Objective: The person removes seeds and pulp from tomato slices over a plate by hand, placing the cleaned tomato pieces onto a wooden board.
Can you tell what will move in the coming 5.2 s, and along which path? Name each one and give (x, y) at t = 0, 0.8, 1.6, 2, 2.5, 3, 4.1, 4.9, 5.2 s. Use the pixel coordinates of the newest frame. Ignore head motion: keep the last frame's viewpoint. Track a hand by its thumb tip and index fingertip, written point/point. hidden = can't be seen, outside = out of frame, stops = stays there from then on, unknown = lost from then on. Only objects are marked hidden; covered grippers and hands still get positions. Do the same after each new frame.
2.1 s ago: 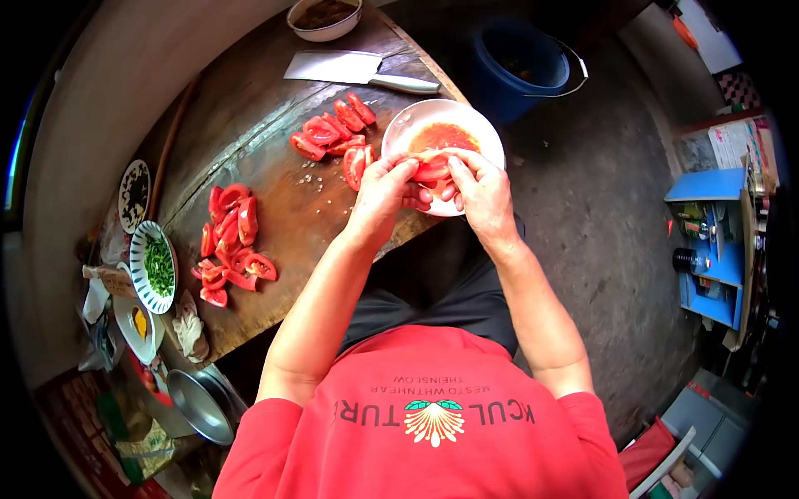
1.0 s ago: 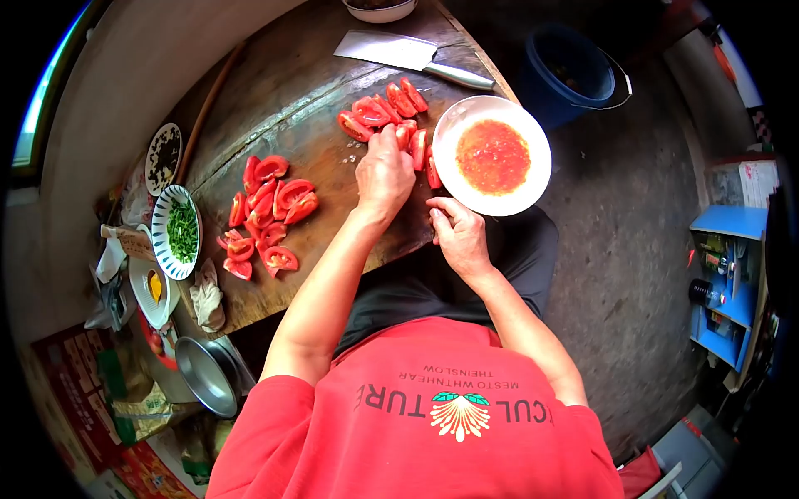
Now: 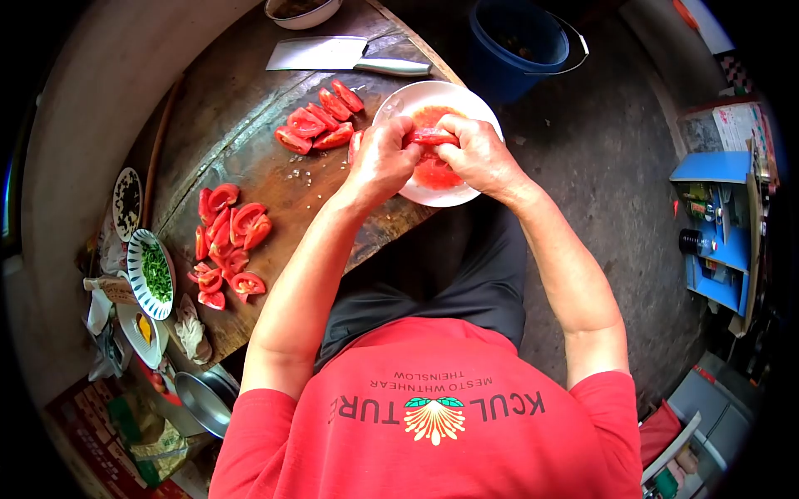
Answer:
tomato wedge: (431, 137) (432, 146) (434, 138) (436, 140) (451, 128) (423, 135) (251, 249) stops
tomato wedge: (356, 146) (356, 146) (356, 146) (356, 146) (356, 146) (356, 146) (356, 145) (381, 154) (437, 129)
left hand: (415, 145)/(414, 138) (420, 132)/(420, 129) (423, 140)/(419, 136) (413, 130)/(425, 110) (412, 145)/(407, 109) (419, 165)/(405, 133) (381, 176)/(366, 162) (366, 150)/(370, 145) (435, 125)/(435, 126)
right hand: (439, 144)/(436, 141) (447, 139)/(434, 136) (447, 141)/(444, 135) (467, 135)/(456, 121) (476, 136)/(459, 118) (441, 141)/(433, 138) (458, 181)/(446, 199) (403, 150)/(401, 140) (447, 127)/(442, 123)

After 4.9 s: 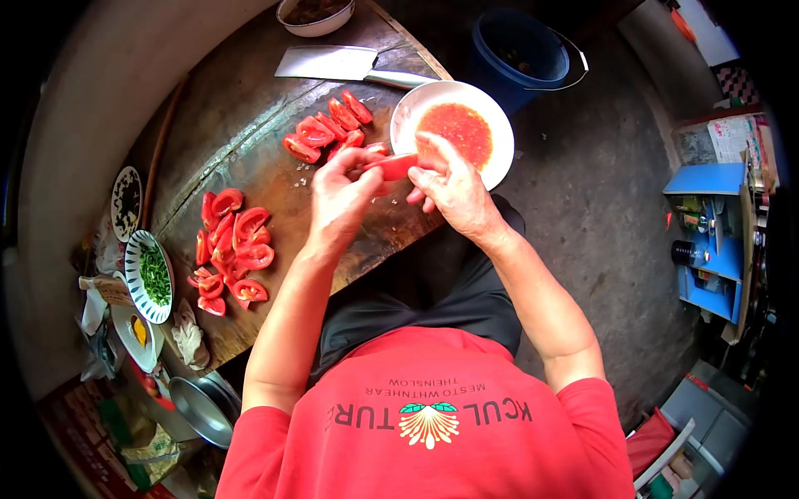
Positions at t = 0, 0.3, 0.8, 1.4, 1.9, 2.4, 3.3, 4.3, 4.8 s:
tomato wedge: (392, 167) (446, 145) (454, 151) (454, 158) (454, 150) (465, 124) (431, 166) (325, 240) (404, 155)
left hand: (378, 163)/(382, 158) (445, 141)/(445, 142) (455, 148)/(452, 149) (459, 151)/(461, 146) (455, 139)/(450, 145) (473, 119)/(464, 120) (424, 163)/(443, 171) (336, 248)/(334, 226) (414, 148)/(417, 157)
right hand: (415, 164)/(412, 154) (456, 143)/(451, 139) (460, 142)/(461, 151) (460, 136)/(450, 137) (464, 138)/(459, 152) (486, 114)/(477, 125) (448, 175)/(446, 171) (521, 359)/(517, 357) (511, 358)/(509, 355)

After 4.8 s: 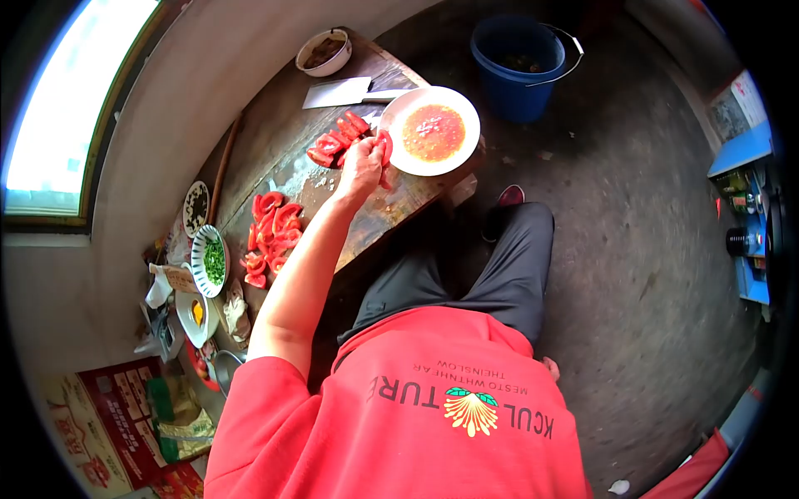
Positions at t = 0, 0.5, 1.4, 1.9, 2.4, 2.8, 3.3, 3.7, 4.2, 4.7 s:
tomato wedge: (383, 148) (416, 118) (410, 160) (393, 187) (392, 125) (409, 123) (372, 136) (346, 146) (300, 171) (357, 145)
left hand: (382, 139)/(391, 148) (407, 118)/(415, 99) (404, 158)/(414, 147) (402, 154)/(403, 173) (395, 115)/(406, 126) (414, 116)/(419, 120) (404, 118)/(419, 97) (348, 152)/(351, 147) (301, 175)/(301, 161) (363, 140)/(374, 135)
right hand: (544, 360)/(542, 357) (535, 378)/(533, 374) (559, 377)/(558, 372) (583, 363)/(582, 358) (572, 337)/(570, 332) (570, 329)/(568, 325) (566, 337)/(564, 333) (566, 337)/(565, 332) (558, 327)/(557, 324) (555, 340)/(553, 336)

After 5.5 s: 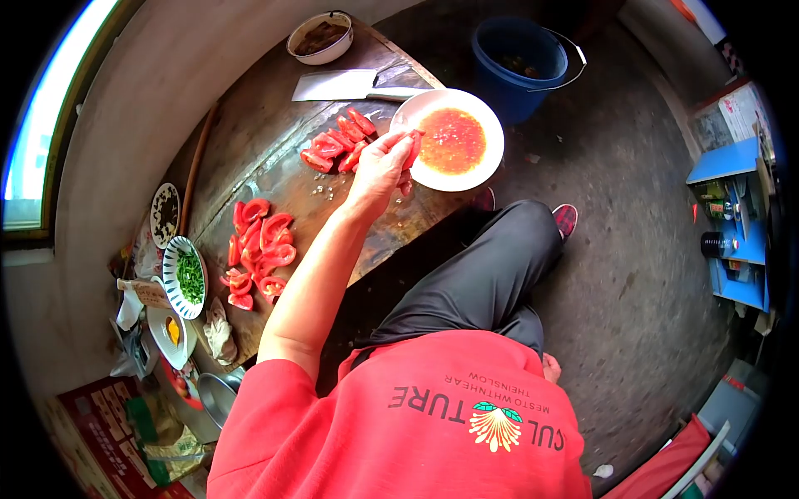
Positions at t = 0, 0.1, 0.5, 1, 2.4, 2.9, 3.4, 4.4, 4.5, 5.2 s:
tomato wedge: (411, 148) (416, 146) (440, 86) (368, 137) (274, 201) stops
tomato wedge: (317, 161) (317, 161) (317, 161) hidden (367, 146) (453, 147) (451, 148) (448, 139) stops
left hand: (411, 137)/(422, 135) (417, 134)/(427, 134) (446, 83)/(431, 61) (373, 128)/(369, 124) (356, 148)/(368, 150) (443, 156)/(449, 138) (446, 146)/(445, 139) (440, 144)/(448, 117) (437, 142)/(446, 114) (454, 143)/(451, 130)
right hand: (543, 355)/(541, 351) (543, 355)/(541, 350) (541, 356)/(538, 353) (544, 350)/(541, 346) (578, 311)/(574, 302) (465, 147)/(461, 132) (463, 142)/(460, 128) (461, 150)/(453, 137) (461, 149)/(453, 137) (466, 147)/(460, 130)

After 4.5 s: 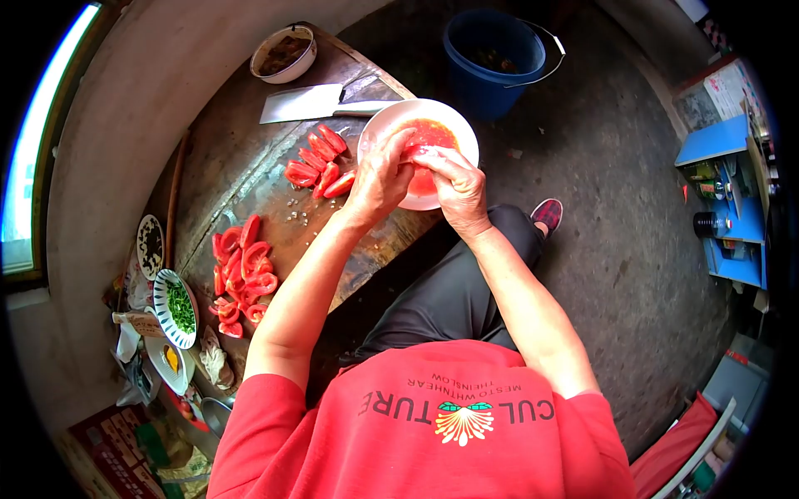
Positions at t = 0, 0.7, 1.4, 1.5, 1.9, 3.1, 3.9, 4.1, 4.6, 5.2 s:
tomato wedge: (415, 155) (420, 157) (423, 162) (423, 161) (427, 166) (404, 176) (427, 164) (427, 165) (442, 170) (367, 175)
left hand: (406, 160)/(413, 130) (423, 161)/(419, 147) (414, 168)/(423, 145) (412, 170)/(424, 147) (412, 170)/(424, 141) (402, 179)/(405, 188) (422, 165)/(424, 159) (421, 159)/(419, 159) (409, 137)/(409, 125) (374, 183)/(375, 167)
right hand: (431, 167)/(421, 156) (436, 164)/(428, 146) (420, 168)/(426, 150) (427, 169)/(426, 151) (433, 170)/(427, 154) (418, 185)/(423, 160) (430, 177)/(434, 146) (432, 176)/(434, 148) (451, 167)/(452, 145) (429, 176)/(433, 155)

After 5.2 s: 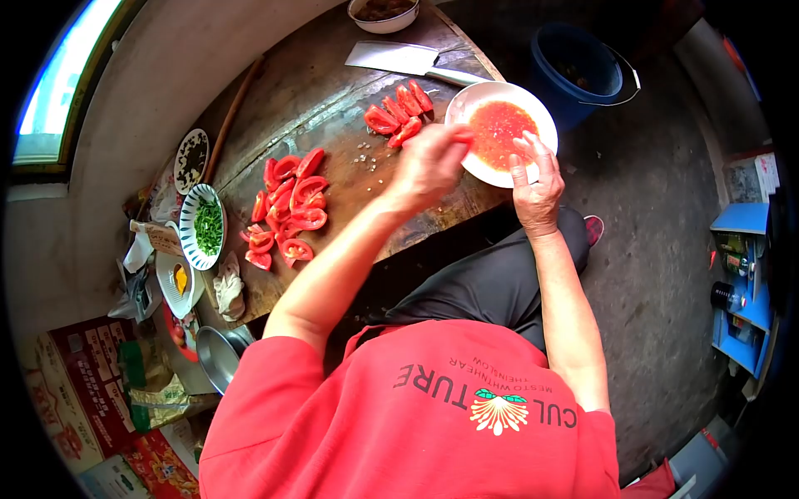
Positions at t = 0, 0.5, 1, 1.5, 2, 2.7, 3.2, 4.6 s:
tomato wedge: (459, 136) (323, 155) stops
tomato wedge: (424, 140) (424, 140) (424, 140) (429, 136) (482, 122) (509, 138) (509, 142) (520, 142)
left hand: (465, 145)/(469, 130) (377, 167)/(363, 141) (422, 130)/(391, 116) (428, 142)/(423, 131) (478, 126)/(477, 119) (501, 138)/(499, 130) (516, 134)/(514, 129) (501, 139)/(520, 130)
right hand: (517, 154)/(526, 136) (520, 154)/(524, 142) (521, 153)/(524, 141) (518, 155)/(519, 146) (496, 124)/(502, 104) (520, 141)/(520, 128) (520, 142)/(521, 128) (514, 143)/(525, 138)

